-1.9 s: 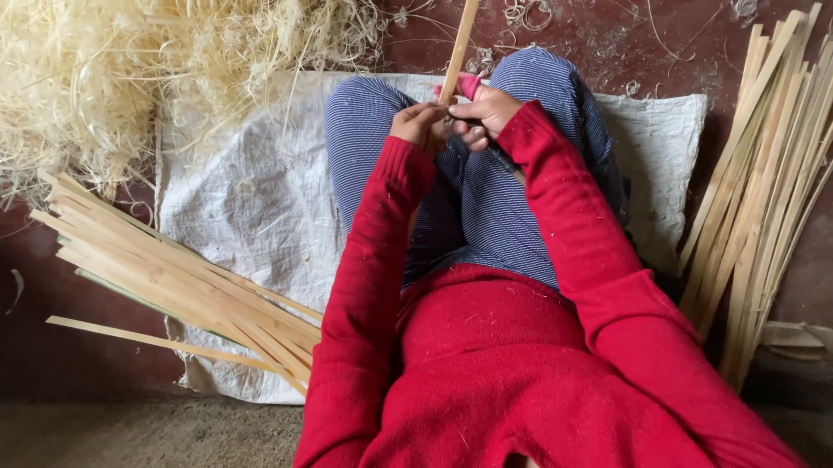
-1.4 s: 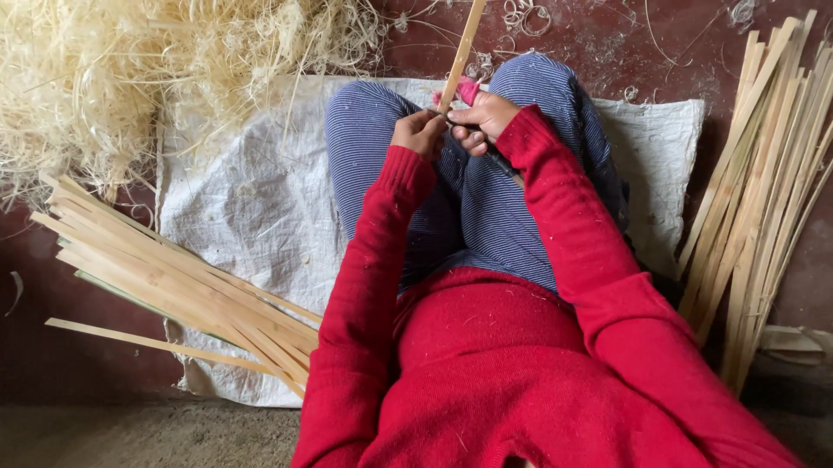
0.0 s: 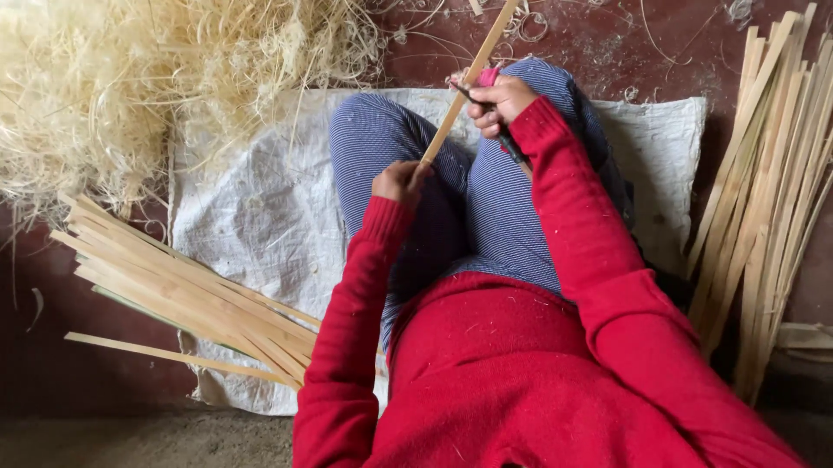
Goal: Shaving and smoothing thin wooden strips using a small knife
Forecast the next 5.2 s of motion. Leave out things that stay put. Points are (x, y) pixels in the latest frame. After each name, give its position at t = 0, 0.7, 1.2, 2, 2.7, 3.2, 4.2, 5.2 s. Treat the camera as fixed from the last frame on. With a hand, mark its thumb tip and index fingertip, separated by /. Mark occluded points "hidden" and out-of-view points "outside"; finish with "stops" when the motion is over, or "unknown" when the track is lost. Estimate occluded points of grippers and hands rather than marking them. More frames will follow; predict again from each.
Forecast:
thin wooden strip: (449, 120) (441, 136) (417, 175) (418, 109) (474, 93) stops
small dark-handled knife: (498, 129) (495, 133) (498, 121) (519, 110) (516, 127) (512, 133) (513, 131) (520, 126)
left hand: (426, 163)/(430, 172) (422, 178)/(422, 197) (381, 248)/(390, 254) (419, 138)/(429, 140) (471, 114)/(477, 133) (462, 114)/(477, 111) (465, 109)/(473, 116) (473, 114)/(471, 128)
right hand: (466, 97)/(461, 91) (461, 109)/(447, 99) (469, 86)/(452, 77) (523, 36)/(491, 58) (497, 82)/(500, 101) (483, 89)/(477, 93) (487, 90)/(479, 90) (494, 80)/(479, 73)

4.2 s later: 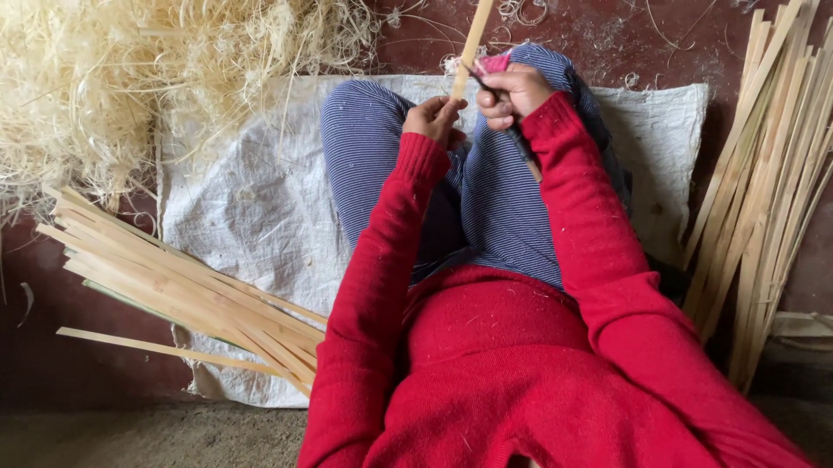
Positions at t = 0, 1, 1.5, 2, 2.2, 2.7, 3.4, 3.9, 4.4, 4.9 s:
thin wooden strip: (461, 81) (464, 85) (459, 82) (466, 86) (458, 81) (464, 79) (452, 71) (458, 90) (454, 100) (434, 138)
small dark-handled knife: (508, 121) (515, 115) (505, 141) (514, 122) (504, 137) (505, 132) (505, 130) (513, 120) (500, 131) (494, 128)
left hand: (459, 98)/(467, 104) (467, 103)/(465, 117) (454, 103)/(463, 99) (470, 113)/(472, 105) (464, 107)/(461, 114) (469, 100)/(460, 123) (448, 98)/(457, 94) (457, 99)/(461, 108) (450, 115)/(449, 124) (414, 189)/(412, 189)
right hand: (482, 78)/(473, 77) (489, 67)/(473, 60) (464, 105)/(452, 92) (478, 82)/(479, 80) (466, 100)/(453, 82) (463, 96)/(448, 87) (472, 90)/(472, 85) (478, 75)/(463, 67) (464, 93)/(457, 87) (465, 93)/(458, 82)

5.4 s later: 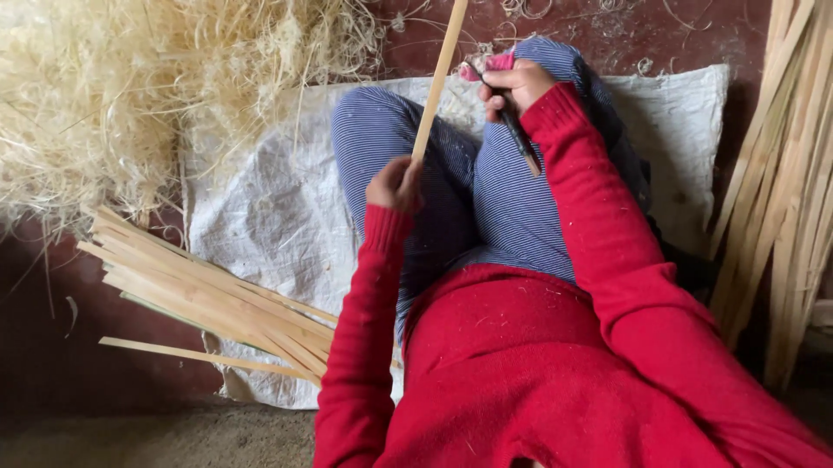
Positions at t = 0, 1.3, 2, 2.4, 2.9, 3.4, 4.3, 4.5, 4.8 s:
thin wooden strip: (427, 120) (492, 106) (563, 37) (486, 62) (452, 68) (452, 93) (452, 91) (450, 104) (452, 114)
small dark-handled knife: (508, 117) (516, 127) (527, 106) (524, 114) (481, 145) (508, 98) (499, 139) (489, 125) (524, 84)
left hand: (418, 163)/(422, 164) (455, 153)/(459, 167) (427, 72)/(386, 29) (452, 135)/(446, 138) (432, 128)/(429, 131) (435, 156)/(433, 155) (441, 134)/(440, 136) (441, 134)/(440, 137) (438, 153)/(440, 155)
right hand: (479, 77)/(474, 73) (508, 56)/(467, 61) (498, 67)/(489, 78) (512, 66)/(493, 67) (441, 111)/(428, 109) (469, 67)/(461, 55) (459, 104)/(452, 104) (455, 98)/(453, 97) (489, 29)/(486, 30)

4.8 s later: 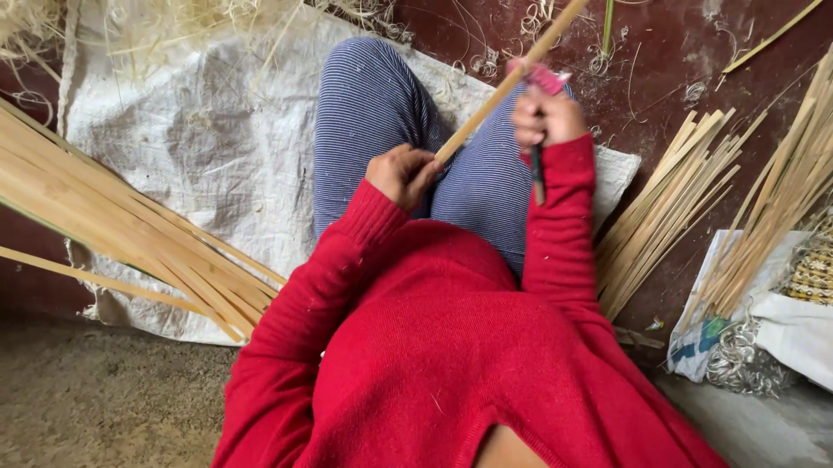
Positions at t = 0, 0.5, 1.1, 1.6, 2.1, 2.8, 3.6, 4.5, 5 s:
thin wooden strip: (463, 133) (455, 126) (445, 133) (436, 125) (438, 136) (442, 133) (411, 177) (407, 158) (430, 149)
small dark-handled knife: (535, 143) (479, 186) (501, 145) (520, 147) (497, 150) (508, 141) (542, 115) (553, 127) (523, 139)
left hand: (439, 163)/(436, 162) (436, 151)/(435, 154) (427, 160)/(424, 164) (422, 154)/(416, 151) (423, 163)/(421, 157) (434, 146)/(429, 147) (418, 178)/(417, 176) (401, 167)/(401, 171) (421, 159)/(416, 166)
right hand: (528, 80)/(526, 80) (450, 149)/(438, 126) (478, 105)/(469, 78) (502, 90)/(507, 100) (471, 110)/(463, 82) (494, 97)/(478, 79) (530, 68)/(523, 46) (566, 65)/(551, 60) (521, 81)/(522, 66)

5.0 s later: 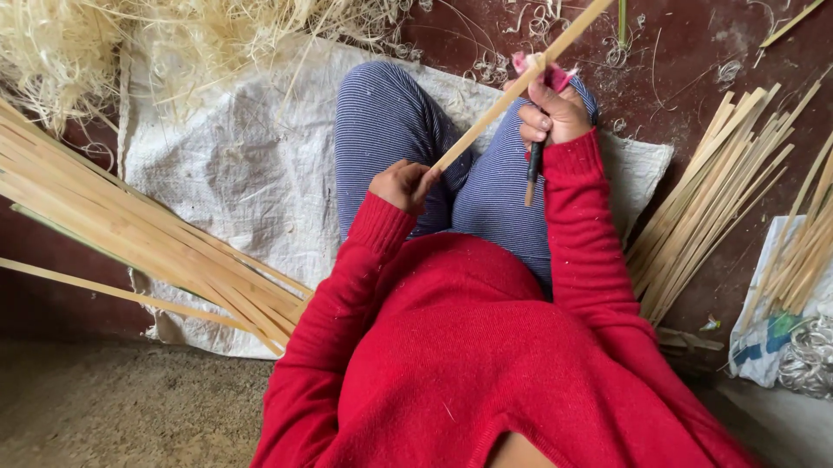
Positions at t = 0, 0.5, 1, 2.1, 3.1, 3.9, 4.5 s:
thin wooden strip: (445, 161) (464, 154) (433, 154) (418, 199) (392, 217) (382, 225) (356, 260)
small dark-handled knife: (538, 143) (532, 140) (519, 161) (540, 129) (546, 130) (512, 154) (513, 120)
left hand: (436, 172)/(433, 178) (447, 176)/(442, 174) (441, 151)/(434, 151) (431, 197)/(429, 202) (406, 207)/(393, 228) (436, 182)/(429, 188) (406, 205)/(394, 221)
right hand: (529, 85)/(530, 71) (522, 93)/(538, 89) (513, 114)/(504, 123) (518, 91)/(518, 76) (530, 81)/(523, 67) (485, 118)/(475, 98) (492, 80)/(482, 71)

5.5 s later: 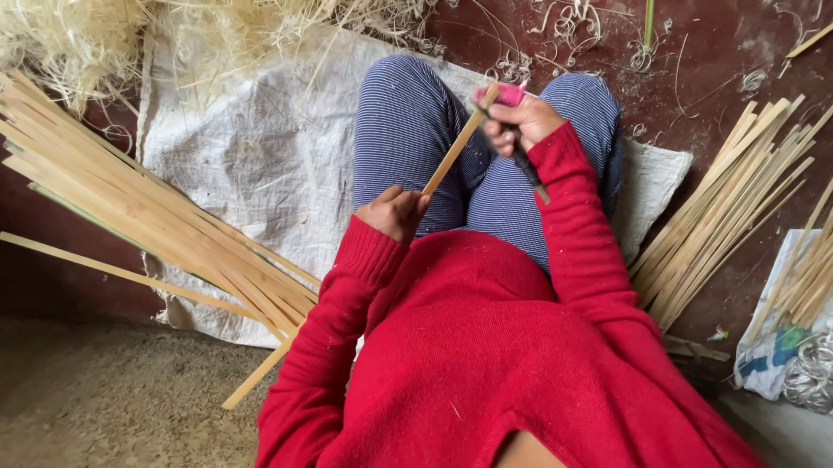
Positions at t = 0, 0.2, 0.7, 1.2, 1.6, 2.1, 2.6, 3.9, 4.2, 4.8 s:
thin wooden strip: (375, 254) (342, 284) (377, 231) (413, 193) (419, 185) (415, 217) (403, 203) (433, 169) (438, 166) (451, 173)
small dark-handled knife: (515, 151) (610, 109) (525, 149) (525, 158) (492, 184) (527, 153) (522, 167) (527, 153) (522, 162) (534, 158)
left hand: (424, 202)/(413, 216) (395, 221)/(380, 243) (421, 184)/(417, 198) (435, 176)/(428, 182) (440, 166)/(436, 176) (439, 193)/(434, 202) (428, 179)/(417, 198) (435, 172)/(425, 185) (443, 167)/(434, 185) (456, 174)/(444, 188)
right hand: (500, 105)/(492, 93) (599, 54)/(603, 53) (506, 100)/(497, 82) (501, 102)/(510, 113) (454, 151)/(444, 133) (501, 110)/(491, 91) (495, 116)/(474, 107) (511, 100)/(509, 102) (501, 106)/(496, 109) (506, 115)/(512, 109)

